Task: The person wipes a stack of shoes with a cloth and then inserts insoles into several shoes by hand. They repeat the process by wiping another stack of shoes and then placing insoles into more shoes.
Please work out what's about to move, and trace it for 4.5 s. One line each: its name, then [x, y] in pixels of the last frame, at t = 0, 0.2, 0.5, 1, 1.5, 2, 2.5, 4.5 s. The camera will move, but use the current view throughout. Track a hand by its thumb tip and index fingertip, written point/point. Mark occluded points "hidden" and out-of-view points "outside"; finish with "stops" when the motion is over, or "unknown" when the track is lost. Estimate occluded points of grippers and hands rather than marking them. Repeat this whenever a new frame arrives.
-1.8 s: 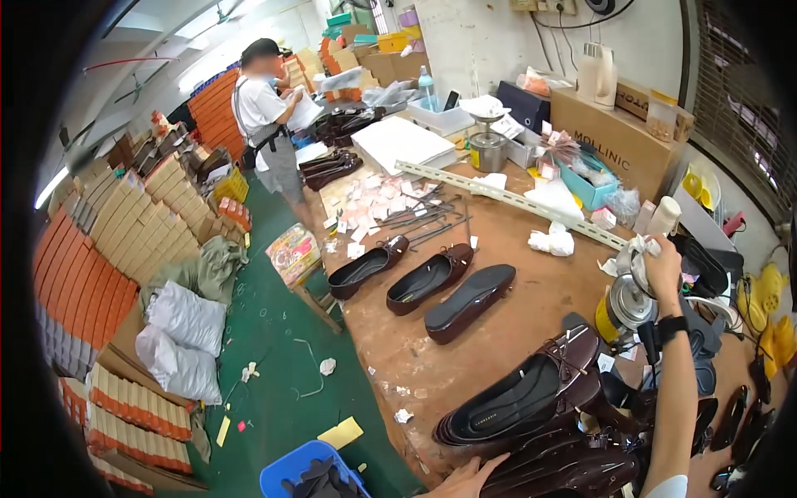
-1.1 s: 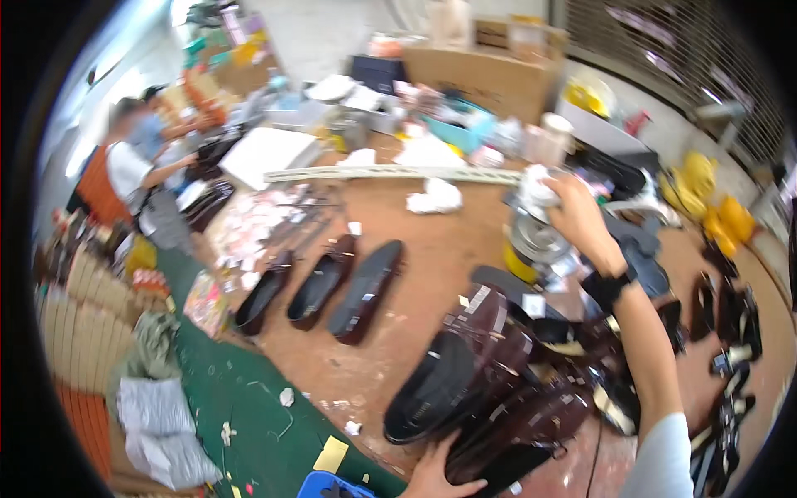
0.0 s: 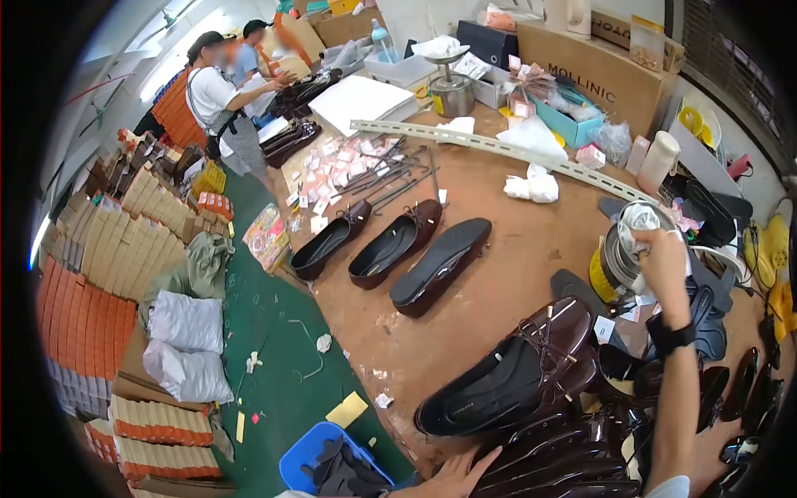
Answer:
white cloth: [640, 224] [639, 221] [640, 229] [717, 409] outside outside outside outside
stack of burgundy shoes: [554, 458] [552, 456] [550, 478] [541, 485] outside outside outside outside
left hand: outside/[493, 449] outside/[487, 436] outside/[487, 444] outside/[491, 444] outside/[517, 477] outside/[512, 472] [469, 492]/[510, 455] outside/[544, 490]

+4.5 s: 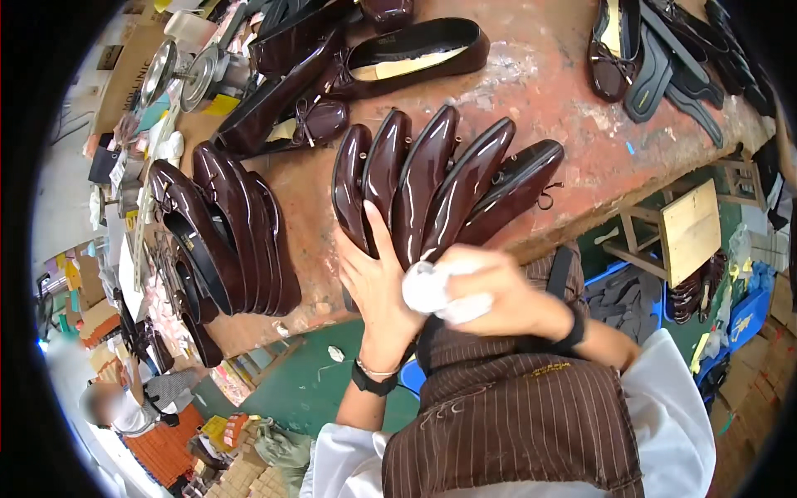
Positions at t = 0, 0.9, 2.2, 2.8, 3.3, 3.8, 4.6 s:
white cloth: [442, 289] [552, 154] [315, 234] [404, 292] [450, 242] [519, 269] [510, 163]
stack of burgundy shoes: [430, 187] hidden hidden hidden hidden [420, 236] [180, 265]
right hand: [457, 285]/[462, 268] [533, 166]/[532, 123] [355, 257]/[325, 269] [445, 361]/[412, 352] [495, 277]/[456, 266] [543, 311]/[533, 287] [510, 190]/[488, 148]

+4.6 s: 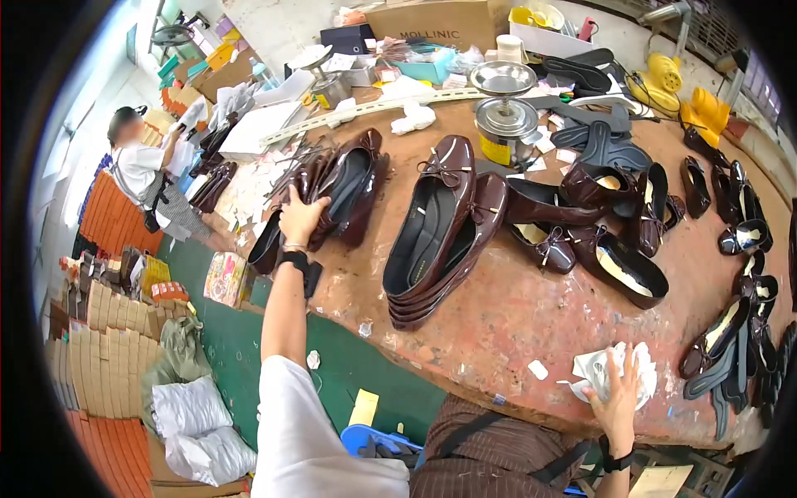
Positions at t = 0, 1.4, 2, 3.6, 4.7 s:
white cloth: [613, 376] [501, 371] [530, 286] [453, 409] [497, 374]
stack of burgundy shoes: [438, 230] [518, 311] [491, 329] [481, 337] hidden
left hand: [330, 200]/[288, 186] [487, 375]/[455, 321] [495, 378]/[449, 325] [402, 327]/[405, 294] unknown
right hand: [597, 391]/[611, 358] [476, 394]/[477, 364] [540, 289]/[546, 270] [480, 410]/[469, 385] [469, 408]/[463, 385]

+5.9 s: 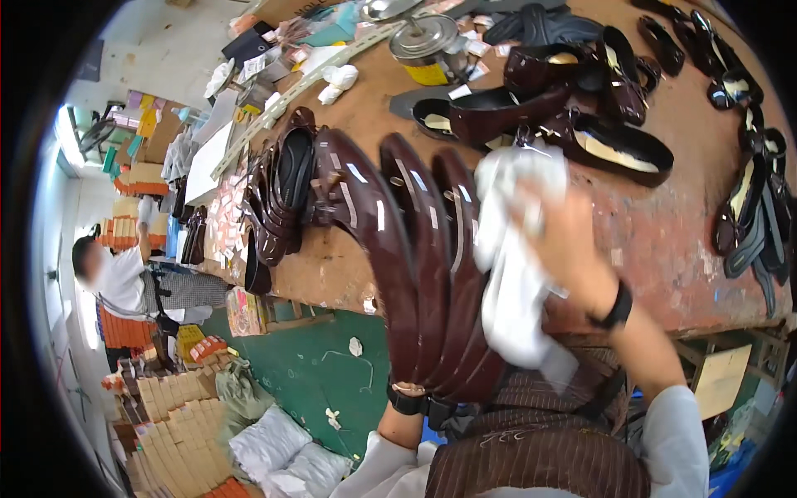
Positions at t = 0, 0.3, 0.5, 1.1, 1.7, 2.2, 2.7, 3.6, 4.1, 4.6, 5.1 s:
white cloth: [517, 249] [429, 182] [452, 346] [446, 91] outside outside stops
stack of burgundy shoes: hidden [444, 276] [426, 228] [190, 147] [274, 163] [250, 153] stops
burgundy flat shoe: [504, 115] [504, 115] [504, 115] [504, 115] [504, 115] [504, 115] [573, 214] [557, 254] [552, 252] [555, 259] [594, 270]
dark gray insole: hidden hidden hidden hidden hidden [740, 246] [774, 254] [590, 262] [565, 272] [572, 266] [597, 249]
right hand: [499, 225]/[491, 198] [422, 217]/[381, 181] [457, 360]/[412, 355] [429, 80]/[411, 53] [389, 23]/[401, 14] [746, 241]/[755, 248] [788, 272]/[786, 244] [566, 301]/[560, 267] [537, 293]/[527, 275] [527, 302]/[512, 291] [620, 212]/[629, 186]

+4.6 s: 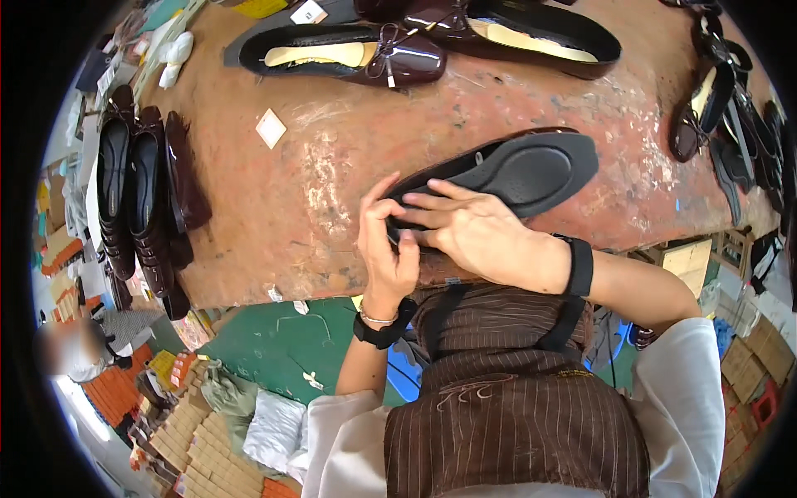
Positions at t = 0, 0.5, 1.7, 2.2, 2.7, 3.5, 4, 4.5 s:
burgundy flat shoe: [473, 187] [527, 194] [514, 164] [397, 198] [278, 151] stops
dark gray insole: [498, 187] [532, 169] hidden [389, 214] hidden hidden hidden hidden
burgundy flat shoe: [701, 110] [701, 110] [701, 110] [718, 102] [651, 68] stops
burgundy flat shoe: [749, 132] [749, 132] [749, 132] [749, 132] [743, 126] [665, 114] stops
burgundy flat shoe: [707, 27] [707, 27] [707, 27] [707, 27] [707, 27] hidden [709, 22] [614, 11]
left hand: [407, 227]/[398, 206] [518, 283]/[524, 243] [521, 285]/[516, 254] [432, 305]/[421, 290] [386, 237]/[334, 185] [555, 97]/[577, 60] [582, 94]/[607, 73] outside
right hand: [449, 243]/[428, 231] [557, 120]/[568, 85] [504, 179]/[508, 136] [669, 131]/[677, 125] [690, 99]/[706, 100] outside/[684, 3] outside/[661, 4] unknown

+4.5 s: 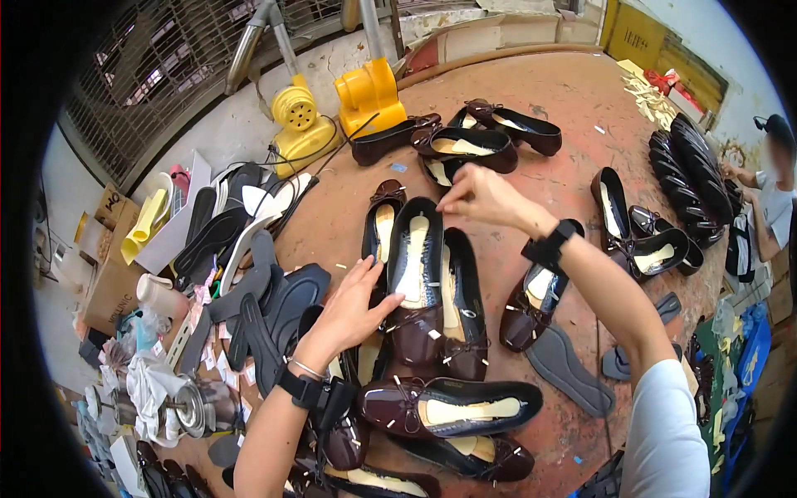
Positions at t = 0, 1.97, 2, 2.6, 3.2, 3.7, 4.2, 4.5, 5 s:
burgundy flat shoe: [415, 286] [400, 413] stops
burgundy flat shoe: [384, 230] [381, 203] [381, 203] [381, 203] [381, 203] [381, 203] hidden hidden hidden
burgundy flat shoe: [610, 209] [610, 209] [610, 209] [607, 204] [524, 282] stops
burgundy flat shoe: [666, 237] [666, 237] [666, 237] [666, 237] [667, 236] [573, 283] outside outside outside
burgundy flat shoe: [517, 127] [474, 155] [465, 155] [455, 287] [455, 287] [455, 287] hidden hidden hidden
dark gray insole: [568, 370] [568, 370] [568, 370] [568, 370] [568, 370] [568, 370] [586, 358] [579, 361] [625, 451]
left hand: [397, 296]/[377, 262] [237, 475]/[227, 466] [235, 477]/[226, 468] [255, 481]/[245, 467] outside/[253, 495] outside outside outside outside
right hand: [452, 211]/[450, 201] [515, 167]/[516, 168] [493, 178]/[494, 177] [588, 235]/[599, 235] [676, 254]/[675, 253] [609, 399]/[613, 394] [592, 364]/[607, 340] [580, 371]/[590, 352] [636, 486]/[653, 395]

